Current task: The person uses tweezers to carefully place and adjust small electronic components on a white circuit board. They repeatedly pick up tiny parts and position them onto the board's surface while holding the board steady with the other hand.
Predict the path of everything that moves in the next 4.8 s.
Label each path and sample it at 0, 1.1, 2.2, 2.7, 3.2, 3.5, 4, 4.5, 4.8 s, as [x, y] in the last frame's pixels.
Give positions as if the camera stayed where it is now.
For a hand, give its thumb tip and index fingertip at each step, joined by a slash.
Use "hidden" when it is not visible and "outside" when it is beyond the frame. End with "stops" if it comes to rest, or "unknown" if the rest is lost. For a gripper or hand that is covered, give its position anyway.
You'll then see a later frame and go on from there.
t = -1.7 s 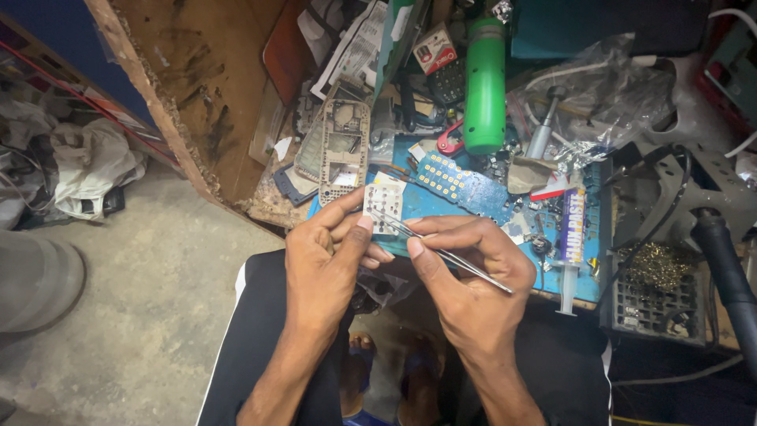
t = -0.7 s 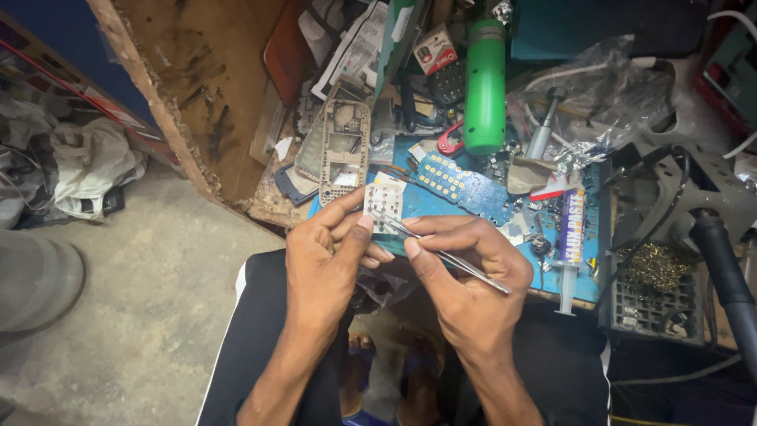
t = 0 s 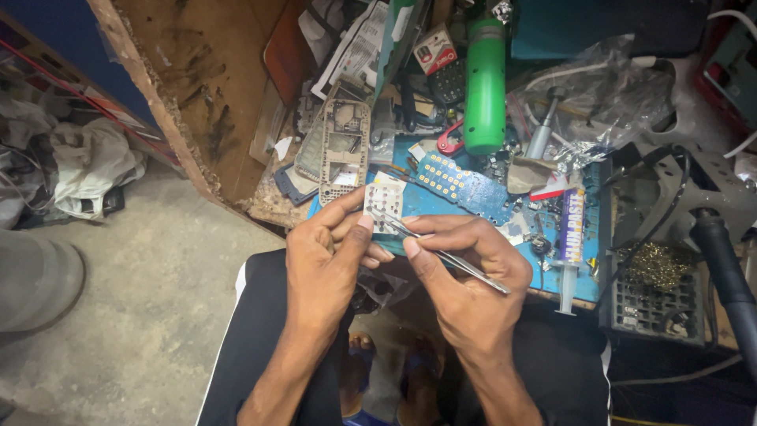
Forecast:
metal tweezers: [444, 254] [445, 253] [443, 254] [472, 247] [455, 251] [443, 252] [436, 251] stops
right hand: [411, 246]/[425, 243] [413, 245]/[426, 243] [413, 246]/[426, 244] [442, 240]/[463, 235] [426, 242]/[440, 237] [413, 246]/[424, 240] [408, 245]/[419, 241] stops

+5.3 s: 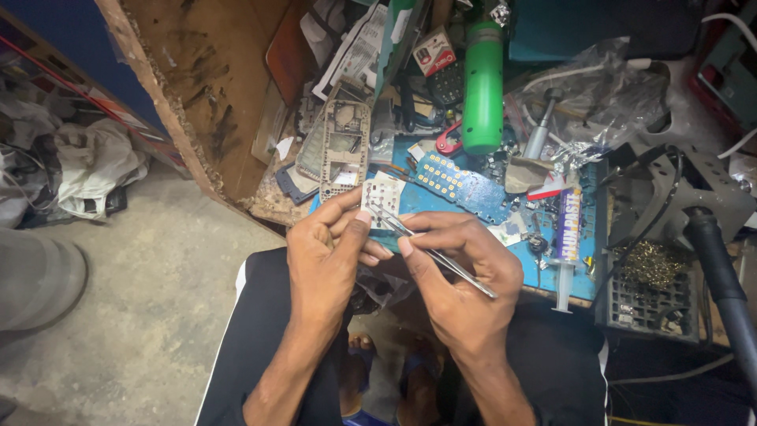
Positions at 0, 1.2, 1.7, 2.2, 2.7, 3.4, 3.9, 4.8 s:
white keypad circuit board: [380, 205] [379, 205] [379, 205] [380, 206] [380, 207] [365, 203] stops
metal tweezers: [433, 251] [432, 250] [433, 250] [437, 250] [436, 252] [476, 247] [470, 254] [463, 253]
left hand: [367, 212]/[369, 189] [367, 213]/[369, 190] [367, 213]/[370, 192] [367, 212]/[371, 191] [368, 213]/[371, 190] [347, 211]/[352, 190] stops
right hand: [406, 246]/[414, 241] [404, 246]/[413, 239] [407, 245]/[416, 240] [409, 244]/[417, 239] [407, 247]/[418, 243] [449, 233]/[465, 231] [443, 244]/[454, 241] [436, 243]/[447, 240]

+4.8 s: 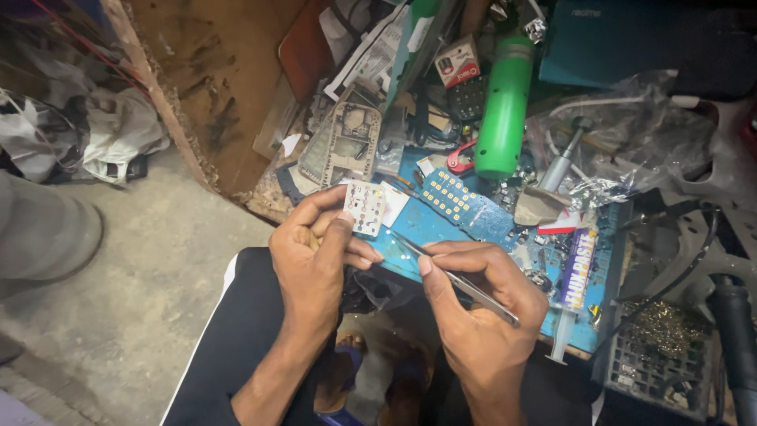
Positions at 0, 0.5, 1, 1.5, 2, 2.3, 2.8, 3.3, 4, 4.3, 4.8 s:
white keypad circuit board: [363, 208] [365, 208] [366, 204] [366, 204] [367, 202] [368, 201] [366, 202] [363, 204] [371, 210] [375, 214] [378, 213]
metal tweezers: [454, 277] [451, 275] [449, 276] [448, 279] [449, 274] [450, 270] [449, 274] [457, 275] [464, 270] [451, 258] [449, 254]
left hand: [346, 216]/[351, 193] [347, 213]/[349, 189] [350, 212]/[351, 188] [348, 212]/[352, 189] [351, 208]/[353, 188] [351, 209]/[352, 187] [350, 208]/[351, 187] [346, 210]/[350, 187] [354, 218]/[363, 188] [355, 219]/[367, 192] [357, 217]/[369, 193]
right hand: [428, 262]/[439, 261] [426, 263]/[438, 261] [424, 262]/[438, 261] [425, 265]/[435, 262] [426, 259]/[438, 257] [427, 256]/[438, 253] [425, 260]/[437, 258] [432, 261]/[442, 262] [440, 256]/[455, 259] [427, 246]/[443, 249] [423, 243]/[434, 241]

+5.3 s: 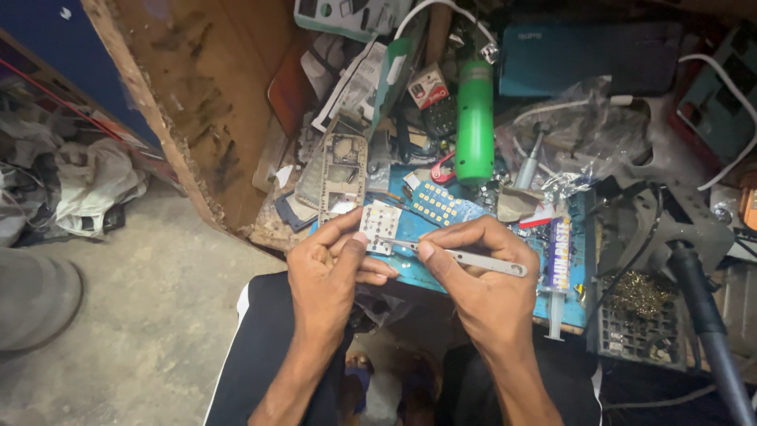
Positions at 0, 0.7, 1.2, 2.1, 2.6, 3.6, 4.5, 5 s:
metal tweezers: [453, 254] [455, 249] [456, 253] [447, 274] [442, 276] [444, 276] [451, 272] [448, 268]
right hand: [427, 247]/[438, 245] [429, 237]/[441, 240] [430, 242]/[442, 245] [421, 268]/[434, 265] [415, 270]/[428, 269] [418, 270]/[432, 271] [424, 266]/[438, 267] [421, 262]/[435, 262]

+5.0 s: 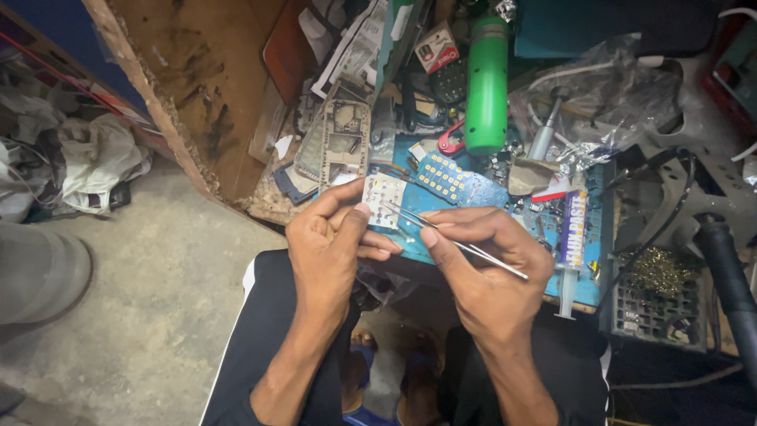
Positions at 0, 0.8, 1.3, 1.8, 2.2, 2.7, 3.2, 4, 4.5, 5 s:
metal tweezers: [458, 240] [481, 250] [476, 256] [469, 258] [468, 258] [468, 259] [472, 257] [480, 258] [492, 274] [488, 279]
right hand: [428, 234]/[444, 233] [454, 240]/[474, 241] [448, 248]/[461, 249] [442, 252]/[453, 253] [441, 252]/[451, 253] [441, 251]/[449, 250] [447, 246]/[457, 246] [454, 244]/[469, 248] [460, 255]/[476, 260] [456, 264]/[465, 265]

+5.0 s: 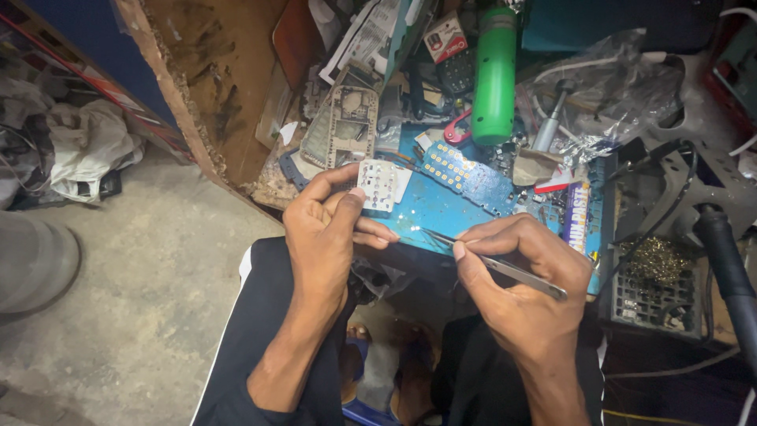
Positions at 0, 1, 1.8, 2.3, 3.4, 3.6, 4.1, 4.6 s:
white keypad circuit board: [376, 186] [379, 188] [410, 209] [382, 192] [385, 193] stops
metal tweezers: [494, 263] [491, 263] [494, 263] [495, 258] [484, 263] [487, 260] [493, 245] [482, 238]
left hand: [357, 191]/[364, 170] [361, 193]/[365, 170] [389, 218]/[389, 193] [362, 198]/[370, 178] [366, 199]/[373, 177] [366, 198]/[373, 176] [372, 197]/[375, 174] [372, 195]/[375, 175]
right hand: [462, 248]/[472, 248] [459, 250]/[469, 250] [461, 249]/[474, 253] [463, 244]/[476, 247] [453, 252]/[466, 256] [459, 248]/[472, 251] [466, 232]/[481, 236] [452, 222]/[469, 227]

